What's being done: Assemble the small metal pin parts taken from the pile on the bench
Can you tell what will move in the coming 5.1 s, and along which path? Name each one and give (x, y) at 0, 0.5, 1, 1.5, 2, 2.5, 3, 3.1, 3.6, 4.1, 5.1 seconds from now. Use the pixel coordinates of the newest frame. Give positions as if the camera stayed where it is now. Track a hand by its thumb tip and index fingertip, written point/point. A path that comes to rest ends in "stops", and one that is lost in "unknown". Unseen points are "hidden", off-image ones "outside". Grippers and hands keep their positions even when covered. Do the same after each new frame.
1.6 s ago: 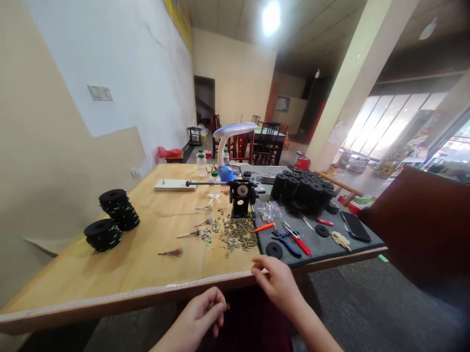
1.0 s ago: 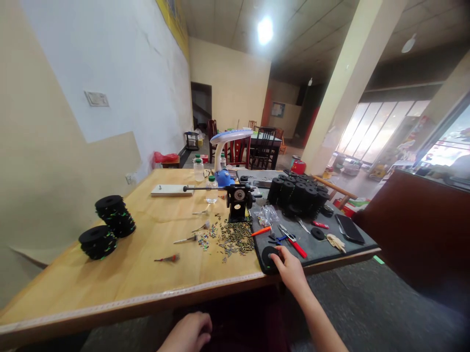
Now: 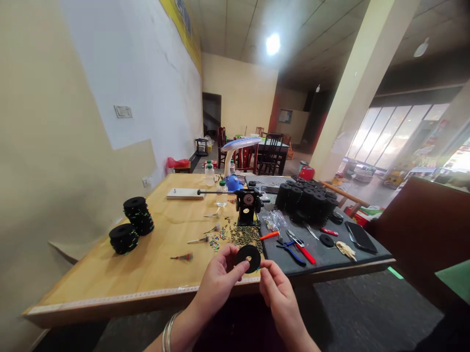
black foam spool: (248, 259) (251, 268) (246, 270) (251, 275) (248, 268) (250, 268) (249, 293) (248, 290) (250, 282) (249, 279) (255, 290)
left hand: (250, 262)/(243, 260) (245, 288)/(245, 263) (245, 285)/(243, 255) (251, 293)/(251, 264) (250, 282)/(248, 259) (250, 279)/(247, 258) (245, 309)/(249, 279) (244, 304)/(248, 276) (246, 297)/(247, 269) (247, 284)/(242, 277) (249, 287)/(250, 284)
right hand: (263, 267)/(256, 265) (260, 272)/(254, 279) (259, 274)/(253, 281) (258, 278)/(255, 287) (254, 289)/(257, 303) (254, 287)/(258, 299) (253, 273)/(257, 282) (253, 275)/(257, 284) (256, 277)/(253, 281) (255, 283)/(254, 279) (256, 296)/(251, 290)

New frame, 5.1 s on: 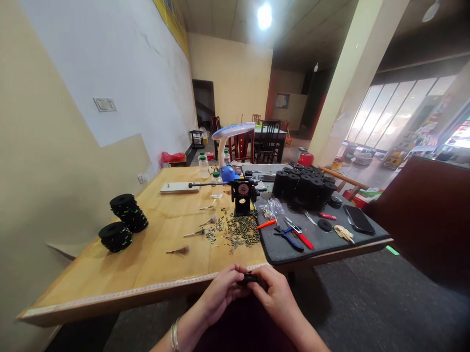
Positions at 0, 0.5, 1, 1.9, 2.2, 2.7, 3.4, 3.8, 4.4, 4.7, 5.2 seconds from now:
black foam spool: (250, 280) (254, 283) (255, 284) (247, 288) (253, 288) (248, 287) (249, 287) (253, 291) (252, 294) (254, 295) (253, 298)
left hand: (245, 277)/(246, 274) (254, 278)/(251, 273) (256, 281)/(249, 279) (245, 281)/(248, 279) (253, 284)/(249, 282) (248, 281)/(249, 269) (245, 286)/(250, 263) (253, 291)/(254, 274) (254, 296)/(258, 277) (253, 297)/(256, 281) (257, 291)/(256, 285)
right hand: (252, 284)/(247, 279) (253, 288)/(248, 280) (250, 289)/(248, 287) (249, 291)/(247, 283) (250, 292)/(248, 288) (258, 281)/(256, 288) (258, 278)/(255, 285) (260, 281)/(256, 284) (260, 279)/(258, 286) (260, 284)/(258, 289) (255, 283)/(256, 292)

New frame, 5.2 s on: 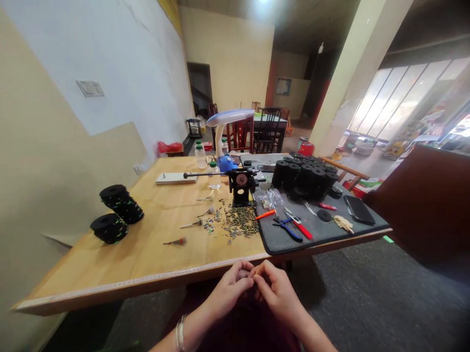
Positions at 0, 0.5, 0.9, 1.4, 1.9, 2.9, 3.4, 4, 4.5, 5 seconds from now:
black foam spool: (251, 288) (248, 284) (247, 287) (243, 287) (223, 286) (204, 286) (210, 277) (207, 280) stops
left hand: (255, 281)/(254, 275) (248, 281)/(249, 273) (250, 276)/(249, 276) (241, 282)/(240, 274) (226, 277)/(223, 272) (206, 277)/(205, 272) (207, 275)/(204, 269) (210, 276)/(207, 270) (210, 279)/(207, 271) (212, 279)/(210, 268)
right hand: (253, 274)/(254, 282) (251, 272)/(250, 277) (249, 272)/(250, 280) (252, 267)/(251, 275) (248, 249)/(246, 252) (224, 225)/(222, 227) (216, 260)/(217, 267) (214, 268)/(216, 276) (213, 269)/(214, 276) (214, 273)/(215, 282)

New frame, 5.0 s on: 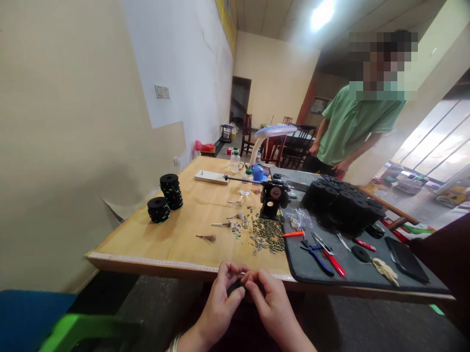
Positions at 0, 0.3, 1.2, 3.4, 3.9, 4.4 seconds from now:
black foam spool: (237, 288) (241, 290) (245, 289) (154, 201) (159, 202) (160, 202)
left hand: (244, 286)/(242, 275) (244, 286)/(242, 272) (245, 284)/(244, 273) (163, 198)/(144, 183) (169, 199)/(148, 184) (205, 239)/(213, 233)

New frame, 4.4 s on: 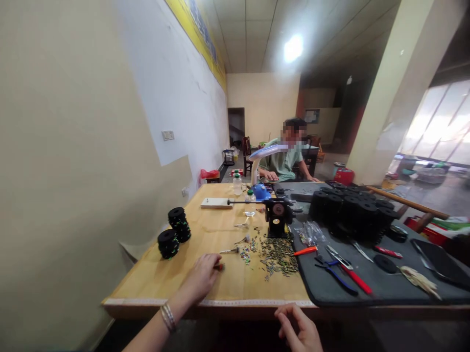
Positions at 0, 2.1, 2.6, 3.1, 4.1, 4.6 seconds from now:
black foam spool: hidden hidden hidden outside (296, 347) (297, 351)

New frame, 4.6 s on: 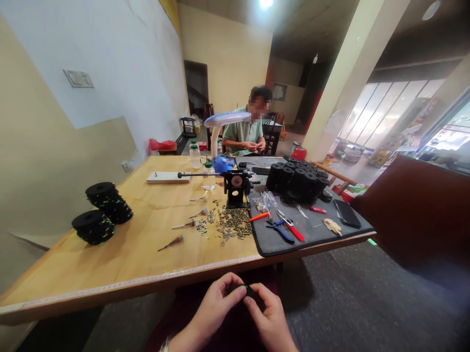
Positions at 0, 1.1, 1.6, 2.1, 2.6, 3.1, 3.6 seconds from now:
black foam spool: (242, 294) (284, 291) (314, 297) (304, 268) (270, 239) stops
left hand: (246, 290)/(243, 291) (183, 271)/(183, 265) (161, 275)/(161, 268) (182, 274)/(184, 277) (199, 275)/(201, 280) (226, 285)/(230, 289) (225, 288)/(228, 293)
right hand: (246, 297)/(243, 295) (284, 288)/(286, 295) (315, 294)/(316, 301) (301, 274)/(302, 269) (275, 234)/(274, 230) (231, 276)/(228, 277) (229, 279)/(228, 281)

